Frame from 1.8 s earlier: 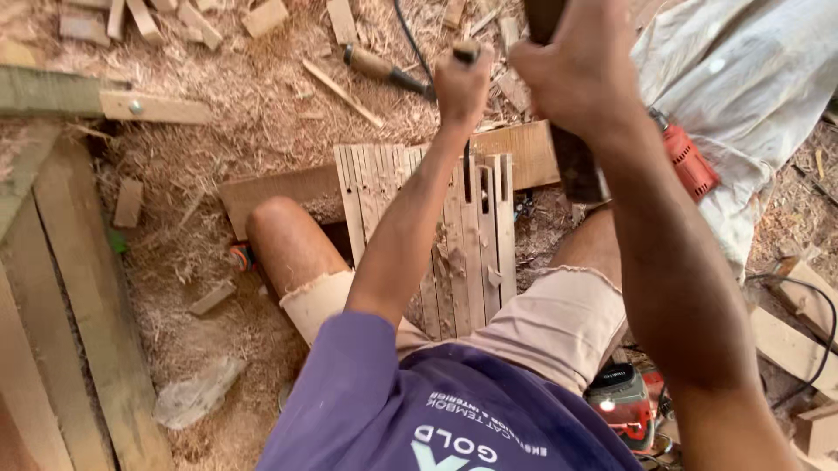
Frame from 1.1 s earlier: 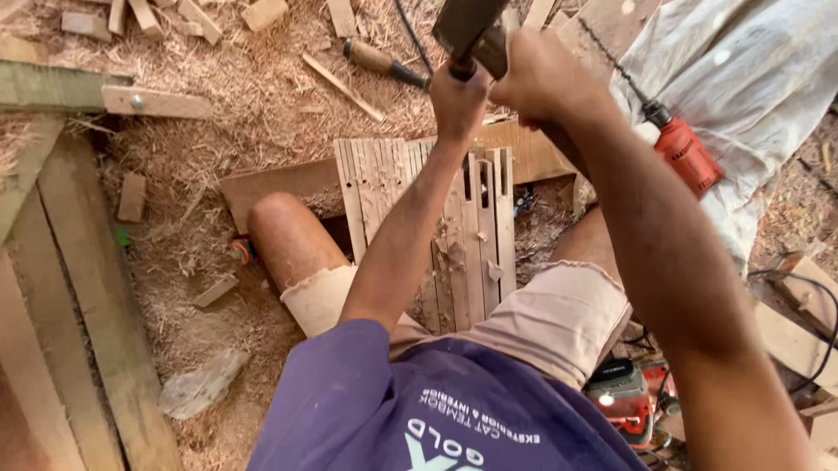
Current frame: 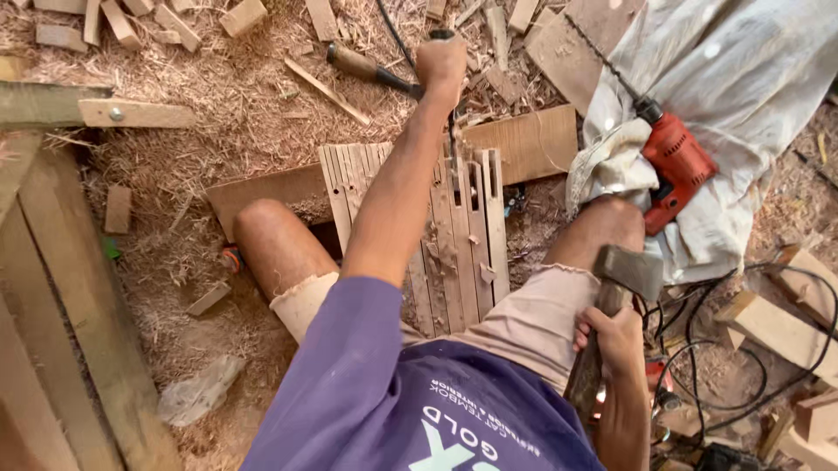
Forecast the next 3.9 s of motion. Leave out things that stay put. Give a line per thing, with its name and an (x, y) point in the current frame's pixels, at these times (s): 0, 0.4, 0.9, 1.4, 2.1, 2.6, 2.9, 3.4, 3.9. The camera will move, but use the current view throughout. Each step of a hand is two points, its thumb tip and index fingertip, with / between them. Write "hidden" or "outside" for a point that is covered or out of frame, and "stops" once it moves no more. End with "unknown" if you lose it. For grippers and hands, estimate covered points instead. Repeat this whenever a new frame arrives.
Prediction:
wooden-handled hatchet: (611, 304) (603, 293) (603, 294) (684, 294) (505, 219) (632, 276) (488, 201) (570, 265) (706, 328)
black metal chisel: (448, 98) (450, 127) (422, 183) (456, 182) (456, 175) (456, 171) (456, 200) (456, 242) (460, 187)
left hand: (456, 49)/(457, 60) (475, 84)/(472, 107) (431, 151)/(428, 171) (487, 155)/(483, 164) (505, 188)/(499, 181) (499, 141)/(492, 146) (487, 157)/(485, 160) (485, 219)/(468, 231) (492, 191)/(483, 195)
right hand: (581, 304)/(588, 304) (571, 305)/(578, 308) (569, 307)/(576, 312) (590, 285)/(599, 287) (521, 237)/(536, 226) (580, 282)/(595, 265) (496, 231)/(510, 201) (546, 280)/(549, 280) (569, 285)/(567, 297)

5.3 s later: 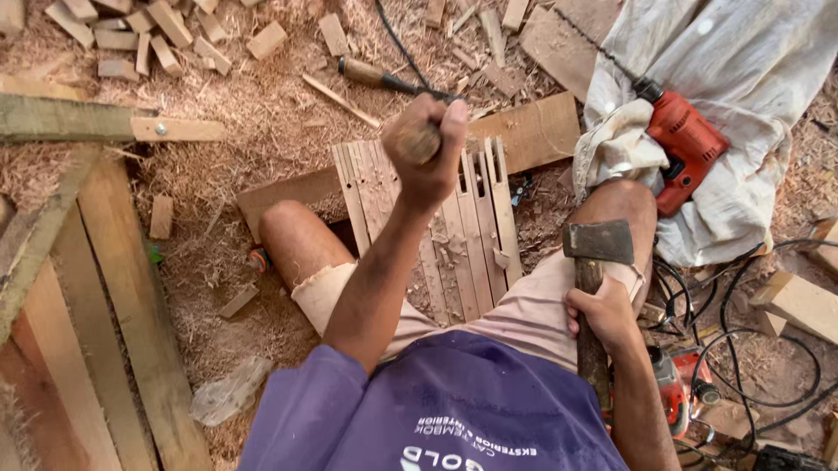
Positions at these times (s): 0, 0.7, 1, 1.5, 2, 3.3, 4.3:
wooden-handled hatchet: (591, 272) (620, 208) (499, 133) (486, 65) (484, 37) (543, 100) (626, 260)
black metal chisel: (426, 149) (452, 134) (450, 144) (449, 116) (451, 102) (448, 104) (451, 119)
left hand: (455, 116)/(450, 145) (477, 95)/(476, 113) (484, 110)/(480, 127) (479, 68)/(481, 81) (483, 59)/(482, 74) (467, 59)/(470, 71) (467, 63)/(468, 67)
right hand: (568, 298)/(574, 303) (584, 230)/(600, 215) (511, 164)/(524, 146) (493, 101)/(506, 66) (486, 76)/(499, 41) (532, 142)/(549, 146) (595, 275)/(608, 260)

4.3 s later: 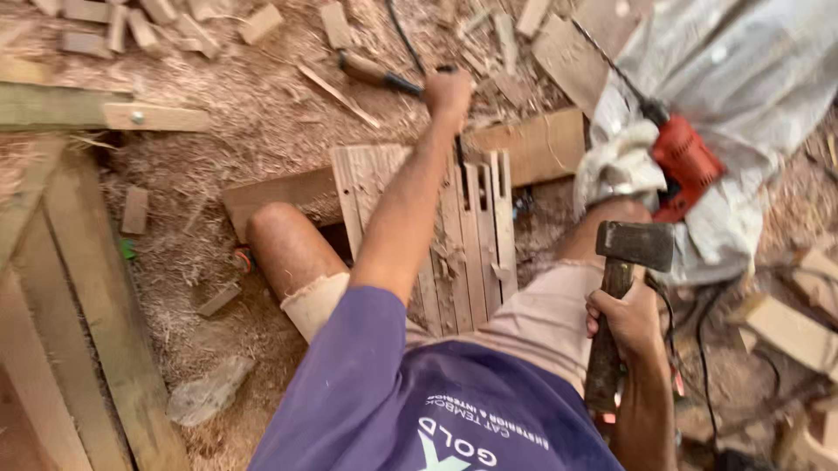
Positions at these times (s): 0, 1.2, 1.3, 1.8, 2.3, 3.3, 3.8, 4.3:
wooden-handled hatchet: (619, 277) (616, 290) (614, 288) (611, 288) (608, 297) (601, 289) (567, 217) (565, 208)
black metal chisel: (454, 124) (413, 245) (413, 241) (408, 231) stops
wooden-handled chisel: (394, 81) (394, 81) (394, 81) (394, 81) (396, 87) (472, 145) (481, 145) (491, 152)
left hand: (470, 62)/(471, 66) (407, 180)/(393, 180) (405, 191)/(375, 184) (490, 243)/(480, 260) (369, 59)/(361, 67) (499, 124)/(492, 131) (507, 126)/(504, 124) (525, 137)/(518, 137)
right hand: (588, 290)/(602, 276) (590, 305)/(597, 309) (589, 303)/(595, 307) (584, 302)/(591, 305) (581, 306)/(587, 309) (564, 301)/(576, 304) (538, 238)/(566, 209) (532, 221)/(563, 180)

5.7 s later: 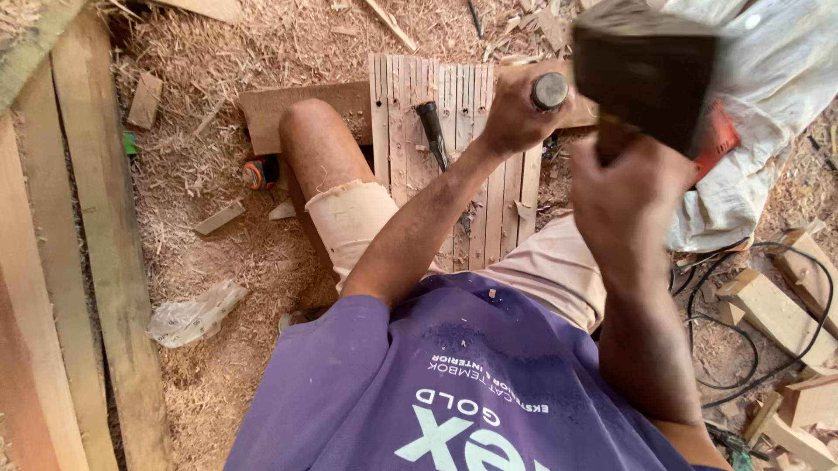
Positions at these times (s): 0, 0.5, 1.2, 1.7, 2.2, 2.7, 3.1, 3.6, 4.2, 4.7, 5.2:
wooden-handled hatchet: (623, 128) (572, 124) (628, 177) (567, 114) (582, 119) (622, 194) (679, 157) (588, 134) (613, 106) (580, 98) (608, 139)
wooden-handled chisel: (534, 105) (531, 120) (525, 79) (520, 114) (533, 113) (508, 45) (531, 91) (528, 69) (535, 78) (531, 87) (522, 62)
left hand: (574, 98)/(568, 96) (567, 111)/(565, 92) (555, 57)/(549, 67) (566, 99)/(565, 95) (562, 105)/(559, 92) (550, 22)/(537, 38) (563, 71)/(550, 77) (566, 45)/(558, 45) (570, 52)/(566, 53) (569, 69)/(571, 59) (557, 29)/(549, 41)
right hand: (574, 136)/(600, 120) (572, 146)/(600, 128) (598, 190)/(620, 172) (557, 135)/(586, 111) (582, 142)/(593, 142) (591, 208)/(610, 193) (634, 169)/(664, 146) (569, 168)/(595, 152) (576, 110)/(599, 96) (560, 116)/(588, 106) (578, 155)/(599, 140)

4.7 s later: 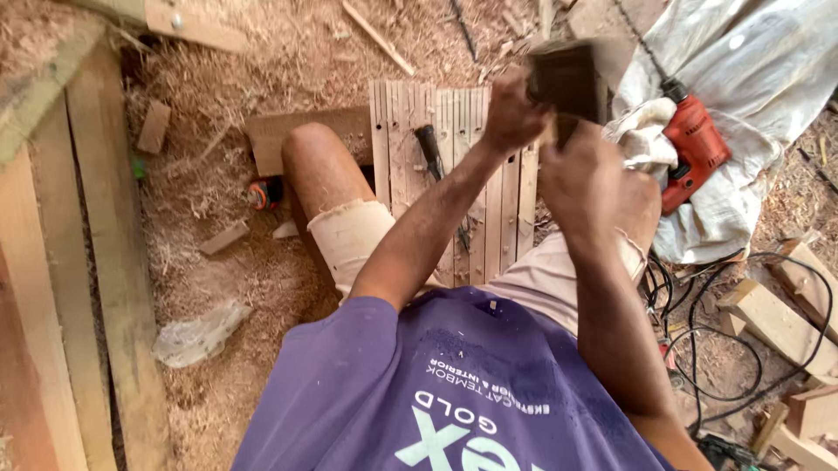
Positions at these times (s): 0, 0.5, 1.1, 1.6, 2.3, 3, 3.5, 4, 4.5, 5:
wooden-handled hatchet: (568, 118) (595, 156) (569, 118) (579, 126) (607, 151) (549, 176) (580, 203) (612, 242) (606, 243) (531, 164)
wooden-handled chisel: (522, 107) (512, 84) (510, 90) (527, 102) (513, 118) (496, 140) (493, 48) (520, 89) (503, 114) (477, 147)
left hand: (558, 89)/(560, 80) (545, 53)/(538, 64) (551, 70)/(551, 51) (561, 96)/(560, 77) (542, 101)/(536, 102) (529, 137)/(528, 120) (529, 12)/(522, 23) (560, 82)/(551, 77) (538, 104)/(526, 111) (520, 139)/(512, 137)
right hand: (550, 135)/(576, 124) (567, 172)/(587, 157) (549, 142)/(571, 117) (552, 140)/(573, 127) (569, 163)/(596, 145) (533, 189)/(554, 178) (558, 228)/(560, 221) (580, 256)/(587, 251) (576, 252)/(583, 249) (534, 182)/(556, 156)

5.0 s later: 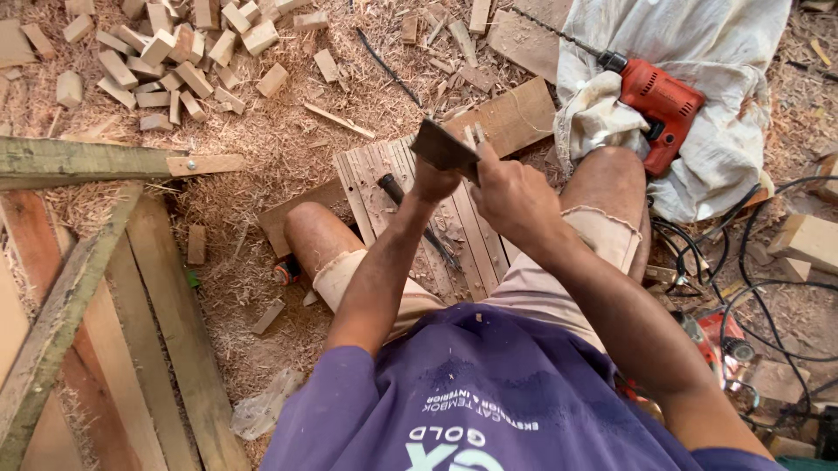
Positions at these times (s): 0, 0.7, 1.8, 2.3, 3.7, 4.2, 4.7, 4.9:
wooden-handled hatchet: (469, 170) (501, 161) (517, 156) (467, 177) (479, 163) (485, 166) (463, 163) (482, 153)
wooden-handled chisel: (437, 170) hidden (431, 129) (435, 184) (446, 170) (426, 110) (439, 171) (418, 112)
left hand: (474, 150)/(466, 151) (476, 144)/(473, 130) (449, 102)/(448, 112) (471, 161)/(460, 147) (473, 152)/(476, 142) (445, 89)/(445, 96) (472, 144)/(464, 136) (440, 89)/(442, 101)
right hand: (477, 184)/(490, 155) (491, 186)/(506, 172) (506, 182)/(521, 163) (471, 195)/(485, 174) (485, 192)/(495, 169) (479, 192)/(492, 169) (463, 176)/(480, 161) (477, 180)/(489, 158)

